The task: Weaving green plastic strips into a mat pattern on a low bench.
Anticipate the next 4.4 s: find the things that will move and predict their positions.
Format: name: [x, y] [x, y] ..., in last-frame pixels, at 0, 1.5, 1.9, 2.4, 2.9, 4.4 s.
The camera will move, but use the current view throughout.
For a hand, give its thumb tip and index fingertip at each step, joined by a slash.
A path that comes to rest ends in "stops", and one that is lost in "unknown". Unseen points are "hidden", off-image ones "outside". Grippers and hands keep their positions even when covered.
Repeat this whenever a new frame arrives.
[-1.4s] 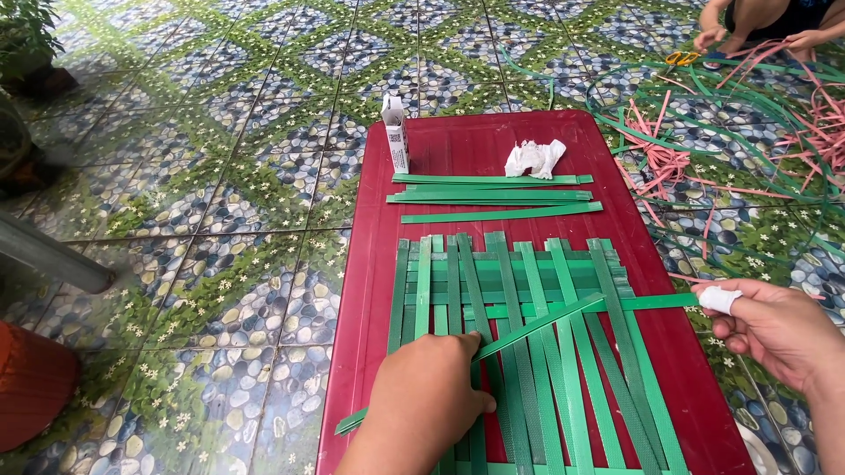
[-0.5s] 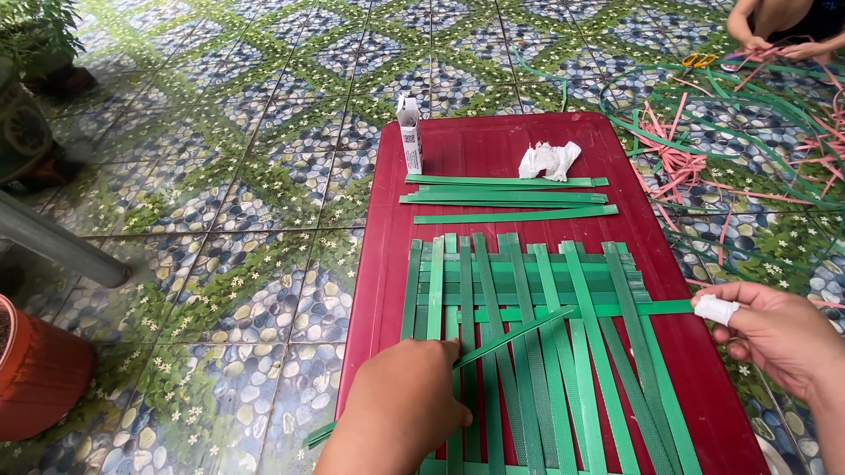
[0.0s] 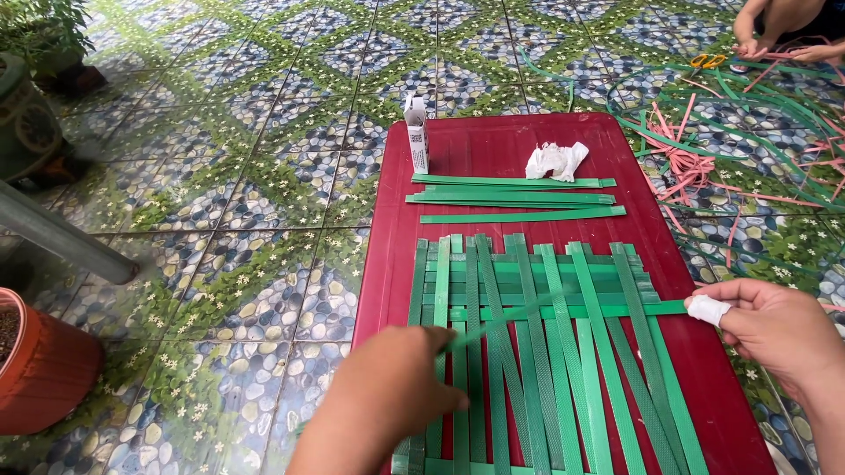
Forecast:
bright green plastic strip: [568, 311] [549, 311] stops
bunch of green plastic strips: [452, 346] [393, 291] stops
left hand: [455, 406]/[449, 337] [404, 334]/[401, 327] [406, 333]/[396, 313] [416, 331]/[404, 313] [417, 331]/[408, 305] [414, 327]/[414, 302]
right hand: [709, 319]/[694, 299] [685, 325]/[680, 301] [688, 320]/[676, 298] [685, 316]/[671, 293] [686, 314]/[670, 293] [681, 305]/[664, 289]

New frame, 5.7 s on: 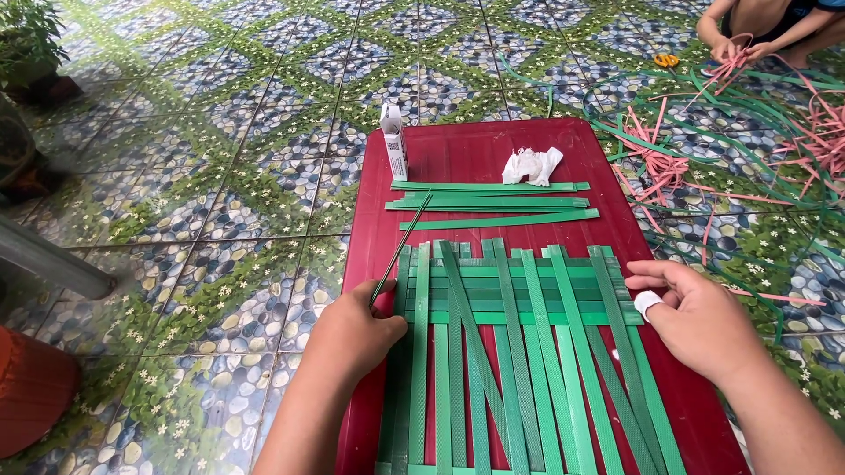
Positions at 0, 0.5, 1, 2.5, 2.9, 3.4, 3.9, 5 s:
dark green plastic strip: hidden hidden [560, 342] [695, 236] [750, 293] [667, 399] [653, 398] [639, 396]
bunch of green plastic strips: [374, 297] [421, 304] [481, 358] [479, 354] [440, 316] [370, 302] [372, 298] [469, 328]
left hand: [393, 326]/[394, 286] [424, 319]/[447, 314] [508, 373]/[473, 396] [492, 394]/[488, 329] [456, 340]/[442, 308] [399, 328]/[385, 325] [393, 335]/[386, 326] [497, 372]/[470, 323]
right hand: [649, 302]/[628, 268] [675, 280]/[655, 252] [650, 294]/[638, 281] [834, 254]/[823, 243] [833, 259]/[824, 255] [722, 274]/[698, 271] [697, 273]/[674, 269] [687, 273]/[664, 270]

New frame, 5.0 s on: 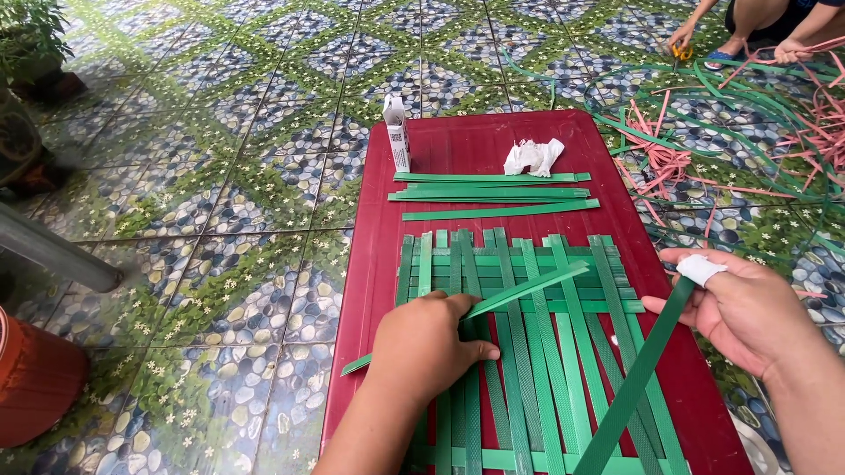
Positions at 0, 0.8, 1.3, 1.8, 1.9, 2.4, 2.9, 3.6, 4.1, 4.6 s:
dark green plastic strip: [636, 379] [655, 363] [766, 306] [746, 306] [749, 305] [753, 308] [756, 308] [709, 310] [703, 307] [700, 308]
bunch of green plastic strips: [470, 313] [444, 296] [353, 287] [391, 286] [386, 285] [365, 281] [363, 281] [363, 285] [361, 287] [597, 390]
left hand: [497, 354]/[470, 308] [477, 319]/[448, 284] [384, 299]/[370, 292] [420, 299]/[409, 295] [414, 299]/[404, 297] [396, 291]/[387, 290] [393, 290]/[384, 288] [395, 293]/[384, 290] [394, 294]/[383, 293] [619, 437]/[576, 389]
right hand: [684, 259]/[661, 257] [727, 250]/[703, 251] outside outside outside outside outside [818, 303]/[802, 288] [807, 284]/[796, 277] [810, 294]/[792, 279]

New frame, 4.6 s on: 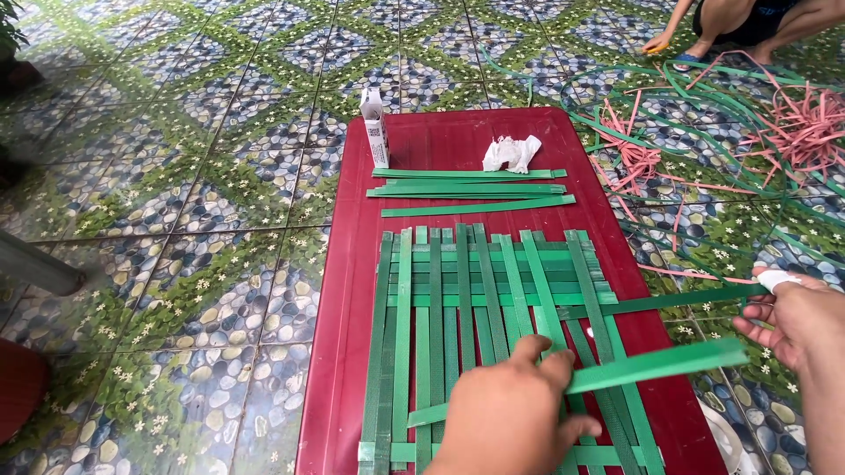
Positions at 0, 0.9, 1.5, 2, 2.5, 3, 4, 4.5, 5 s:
dark green plastic strip: [671, 300] [644, 301] [644, 299] [638, 302] [637, 300] [618, 304] [599, 305] [590, 307] [582, 309]
bunch of green plastic strips: [576, 381] [572, 399] [549, 379] [549, 377] [548, 376] [548, 376] [530, 365] [507, 371] [506, 364]
left hand: [597, 426]/[556, 381] [590, 439]/[558, 392] [546, 427]/[545, 371] [544, 434]/[545, 365] [544, 434]/[544, 365] [546, 432]/[543, 368] [525, 415]/[510, 380] [489, 421]/[485, 379] [493, 416]/[486, 368]
right hand: [770, 284]/[754, 270] [748, 290]/[741, 275] [748, 275]/[740, 265] [742, 286]/[733, 273] [748, 279]/[742, 268] [716, 286]/[708, 278] [705, 292]/[693, 287] [703, 294]/[690, 287] [692, 294]/[676, 285]

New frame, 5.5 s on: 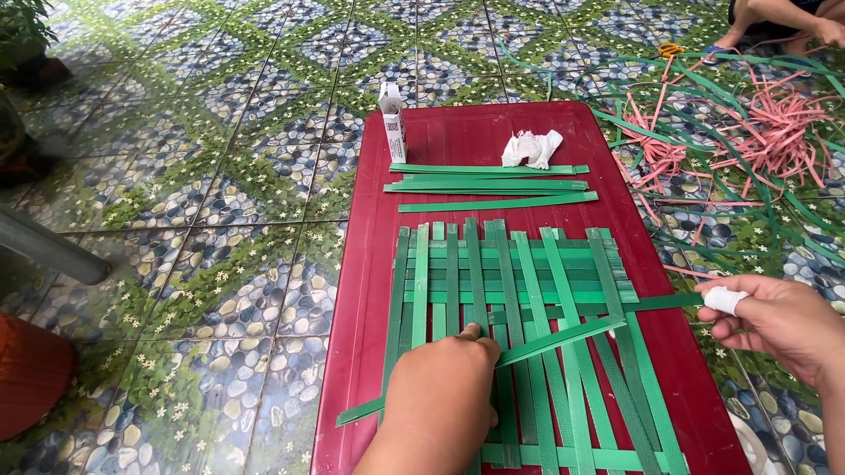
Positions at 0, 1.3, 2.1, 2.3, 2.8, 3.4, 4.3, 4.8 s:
dark green plastic strip: [605, 307] [573, 307] [550, 301] [544, 301] [535, 303] [528, 302] [518, 305] [517, 305]
bunch of green plastic strips: [496, 360] [461, 360] [462, 365] [462, 364] [463, 362] [370, 289] stops
left hand: [469, 416]/[479, 366] [433, 401]/[446, 372] [454, 423]/[457, 367] [460, 424]/[459, 374] [462, 422]/[453, 375] [395, 336]/[376, 321] stops
right hand: [718, 300]/[698, 288] [697, 305]/[676, 290] [680, 308]/[662, 289] [678, 302]/[653, 290] [667, 305]/[643, 292] [668, 305]/[642, 291] [650, 314]/[630, 297] [668, 311]/[633, 293]

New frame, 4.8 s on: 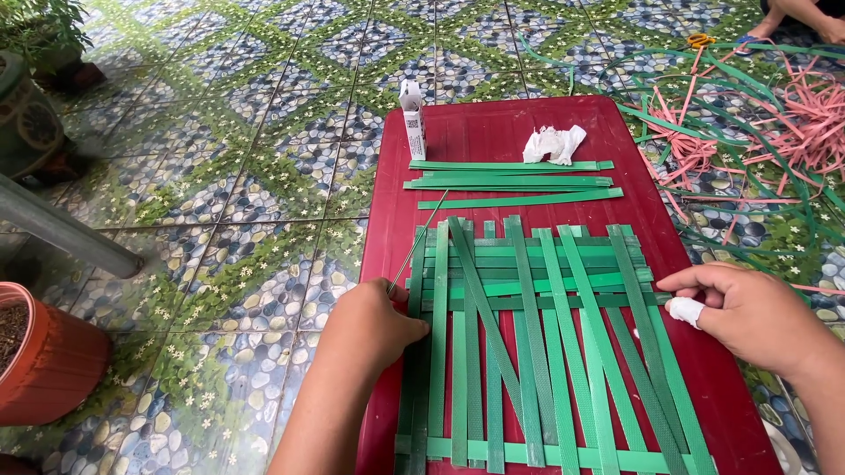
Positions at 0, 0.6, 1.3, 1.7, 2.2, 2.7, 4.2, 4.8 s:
left hand: [414, 331]/[399, 316] [413, 330]/[401, 317] [423, 312]/[396, 299] [422, 305]/[397, 298] [419, 300]/[399, 294] [422, 295]/[397, 294] [426, 294]/[392, 295] [425, 287]/[394, 293]
right hand: [698, 311]/[660, 291] [680, 314]/[654, 298] [672, 311]/[656, 301] [687, 304]/[649, 288] [682, 304]/[653, 287] [677, 315]/[656, 300] [678, 307]/[648, 275] [684, 304]/[650, 283]

